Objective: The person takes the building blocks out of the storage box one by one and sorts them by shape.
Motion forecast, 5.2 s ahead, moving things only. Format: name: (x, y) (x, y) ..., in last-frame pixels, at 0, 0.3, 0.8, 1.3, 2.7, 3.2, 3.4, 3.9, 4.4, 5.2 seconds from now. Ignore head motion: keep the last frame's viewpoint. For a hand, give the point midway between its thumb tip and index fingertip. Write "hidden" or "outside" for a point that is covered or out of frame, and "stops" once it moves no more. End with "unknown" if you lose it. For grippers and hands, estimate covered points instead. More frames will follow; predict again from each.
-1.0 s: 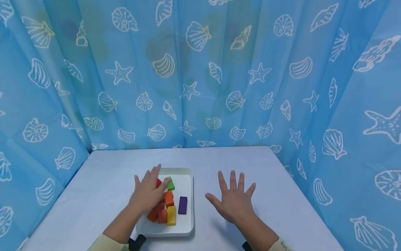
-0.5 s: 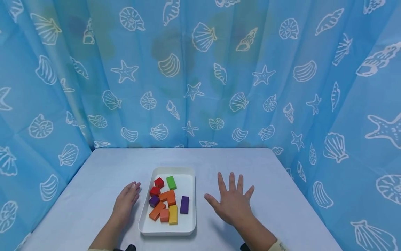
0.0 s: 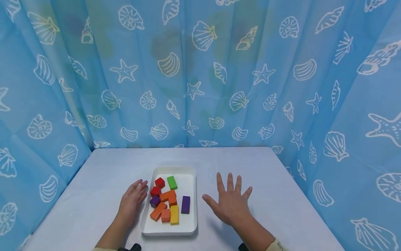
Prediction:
red cube block: (160, 183) (160, 183) (160, 183) (159, 182) (206, 182) (205, 182) (204, 181) (201, 180) stops
left hand: (148, 179) (158, 182) (157, 184) (157, 184) (156, 189) stops

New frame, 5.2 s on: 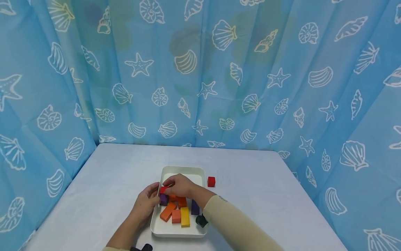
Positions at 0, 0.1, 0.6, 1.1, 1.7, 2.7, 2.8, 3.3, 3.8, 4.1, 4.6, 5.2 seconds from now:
red cube block: (164, 190) (164, 190) (166, 187) (180, 175) (223, 178) (222, 182) stops
right hand: (169, 186) (169, 186) (169, 187) (182, 174) (223, 177) (223, 179) (222, 178) (209, 176) (208, 175) (203, 177) (194, 180) (183, 199)

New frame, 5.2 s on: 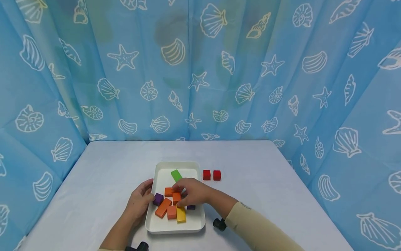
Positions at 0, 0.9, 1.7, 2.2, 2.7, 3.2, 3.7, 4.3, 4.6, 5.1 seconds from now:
orange cube block: (177, 198) (175, 196) (202, 178) (224, 174) (228, 175) stops
right hand: (178, 194) (174, 197) (202, 178) (223, 173) (227, 175) (226, 175) (226, 174) (227, 173) (223, 170) (211, 169)

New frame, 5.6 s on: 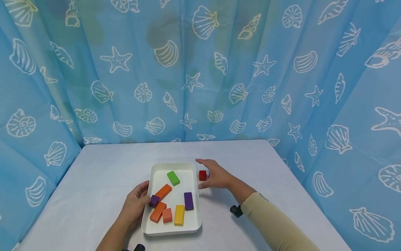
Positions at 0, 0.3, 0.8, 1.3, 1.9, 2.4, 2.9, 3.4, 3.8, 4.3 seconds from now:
purple cube block: (154, 201) (154, 201) (154, 201) (154, 201) (154, 201) (153, 201) (154, 201) (156, 194) (167, 185) (199, 176)
right hand: (200, 171) (193, 173) (173, 180) (161, 191) (156, 194) (156, 199) (157, 200) (160, 195) (169, 185) (200, 175)

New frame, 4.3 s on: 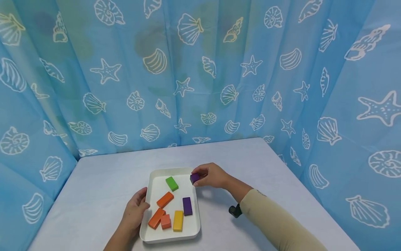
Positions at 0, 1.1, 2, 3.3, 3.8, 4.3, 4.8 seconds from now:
purple cube block: (195, 178) (229, 174) stops
right hand: (196, 177) (230, 172) (230, 171) (197, 171) (182, 186) (173, 208) (168, 220)

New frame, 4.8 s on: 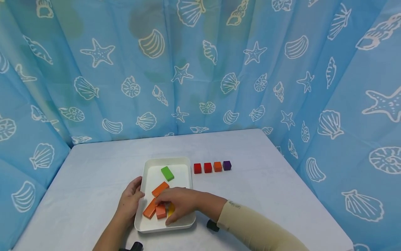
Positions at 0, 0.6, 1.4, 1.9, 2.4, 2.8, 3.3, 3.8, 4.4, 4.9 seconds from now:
salmon-orange cube block: (161, 211) (160, 213) (180, 190) (189, 183) (196, 180) (207, 175) (218, 168) (225, 164) (236, 162) (236, 164)
right hand: (164, 211) (161, 212) (180, 189) (189, 182) (197, 178) (207, 174) (217, 167) (224, 163) (235, 160) (236, 164)

